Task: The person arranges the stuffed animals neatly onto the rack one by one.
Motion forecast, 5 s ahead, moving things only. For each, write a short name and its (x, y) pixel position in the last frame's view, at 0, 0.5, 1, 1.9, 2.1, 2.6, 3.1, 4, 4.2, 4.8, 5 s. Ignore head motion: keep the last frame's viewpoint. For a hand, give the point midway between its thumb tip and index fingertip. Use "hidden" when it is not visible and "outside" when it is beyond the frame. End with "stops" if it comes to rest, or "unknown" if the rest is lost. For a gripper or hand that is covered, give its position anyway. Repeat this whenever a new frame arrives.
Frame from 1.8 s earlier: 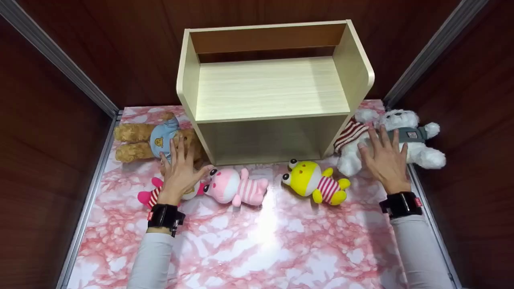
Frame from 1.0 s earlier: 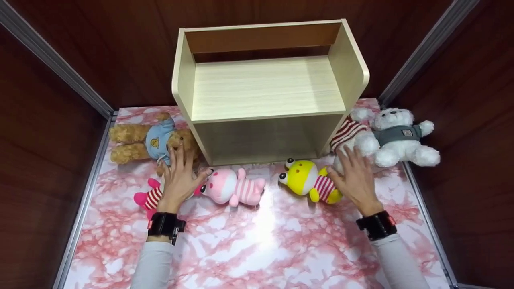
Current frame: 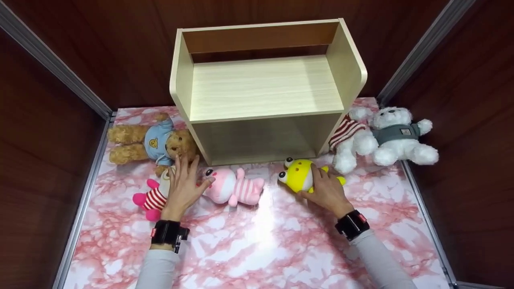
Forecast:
white teddy bear in red-striped sweater: (348, 133) (348, 133) (348, 133) (345, 132) (346, 133) (353, 130) (365, 135) (371, 144) (360, 152) (308, 159) (298, 161)
left hand: (210, 165) (210, 166) (208, 168) (209, 171) (212, 169) (229, 164) (246, 159) (252, 157) (259, 157) (286, 162) (290, 165)
right hand: (310, 176) (311, 176) (351, 129) (354, 126) (357, 127) (369, 124) (384, 132) (377, 147) (362, 152) (319, 160) (309, 163)

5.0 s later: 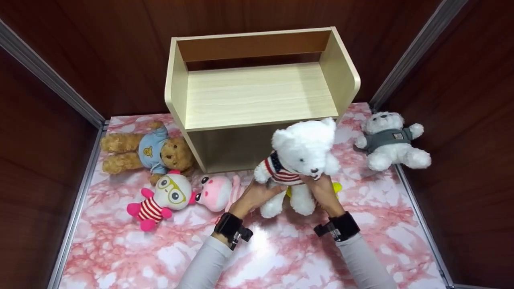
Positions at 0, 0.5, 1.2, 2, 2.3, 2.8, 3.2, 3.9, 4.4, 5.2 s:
white teddy bear in red-striped sweater: (294, 167) (282, 173) (278, 172) (283, 154) (287, 141) stops
left hand: (286, 172) (283, 175) (278, 176) (269, 163) (264, 163) (265, 168) (265, 168) (265, 168) (262, 163) (255, 155)
right hand: (305, 169) (296, 173) (291, 170) (293, 154) (299, 136) (302, 119) (298, 127) (297, 130) (305, 132) (375, 137)

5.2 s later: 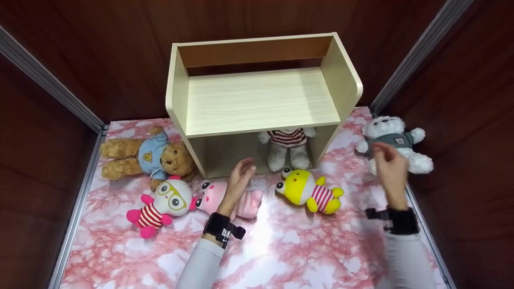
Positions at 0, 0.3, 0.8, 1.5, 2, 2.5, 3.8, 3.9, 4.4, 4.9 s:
white teddy bear in gray-green shirt: (394, 142) (394, 142) (388, 144) (384, 150) (389, 150) (390, 146) (360, 162) (355, 162) (321, 169) (297, 174)
left hand: (256, 161) (254, 161) (250, 163) (250, 165) (248, 164) (249, 163) (253, 163) (253, 163) (259, 162) (278, 173)
right hand: (377, 142) (402, 135) (403, 141) (392, 156) (395, 154) (392, 149) (358, 166) (351, 169) (323, 176) (305, 176)

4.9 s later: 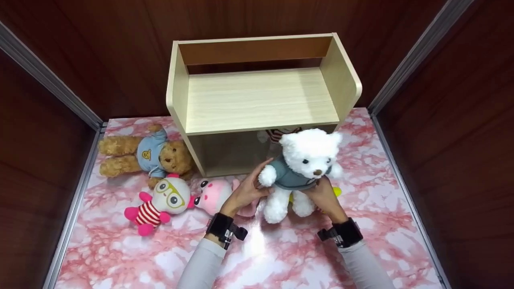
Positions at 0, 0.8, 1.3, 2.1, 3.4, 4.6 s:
white teddy bear in gray-green shirt: (296, 173) (276, 174) (254, 166) (244, 153) (251, 143) (254, 144)
left hand: (277, 171) (276, 177) (254, 170) (245, 158) (250, 137) (249, 141)
right hand: (303, 175) (282, 175) (284, 166) (278, 155) (282, 150) (281, 149)

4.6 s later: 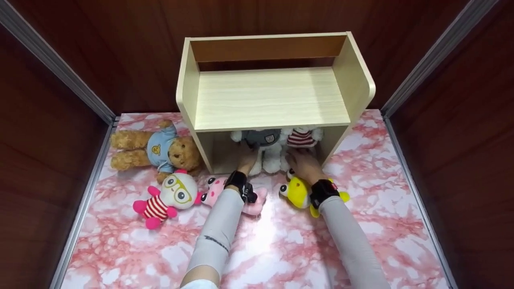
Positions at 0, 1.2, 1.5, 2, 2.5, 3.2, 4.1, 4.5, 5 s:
white teddy bear in gray-green shirt: (263, 143) (249, 148) stops
brown teddy bear in blue shirt: (158, 149) (158, 149) (158, 149) (158, 149) (157, 148) (161, 153) (147, 151) (141, 152) (153, 156)
left hand: (258, 139) (241, 160) (215, 165) (175, 149) (171, 144) (164, 145) (158, 158) (149, 153) (132, 147)
right hand: (290, 149) (300, 158) (304, 162) (304, 166) (305, 169) (305, 171) (303, 170) (301, 169) (297, 166)

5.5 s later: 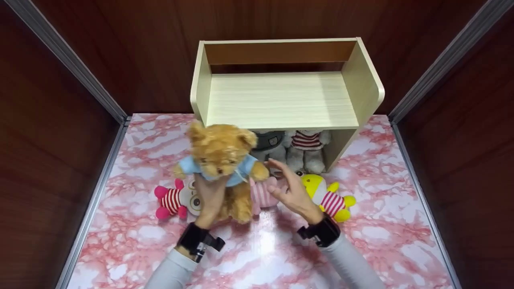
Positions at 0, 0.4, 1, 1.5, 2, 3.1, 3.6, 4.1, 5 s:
white teddy bear in gray-green shirt: (270, 144) (270, 144) (270, 144) (270, 144) (264, 134) (279, 137) (279, 137) (268, 144) (264, 147)
brown teddy bear in blue shirt: (223, 169) (248, 174) (248, 181) (228, 183) (229, 184) (244, 179) (248, 167) (245, 152) (244, 147)
left hand: (222, 158) (246, 168) (248, 186) (232, 187) (233, 186) (246, 179) (247, 164) (240, 138) (236, 131)
right hand: (273, 170) (271, 165) (270, 168) (271, 151) (256, 137) (283, 143) (276, 146) stops

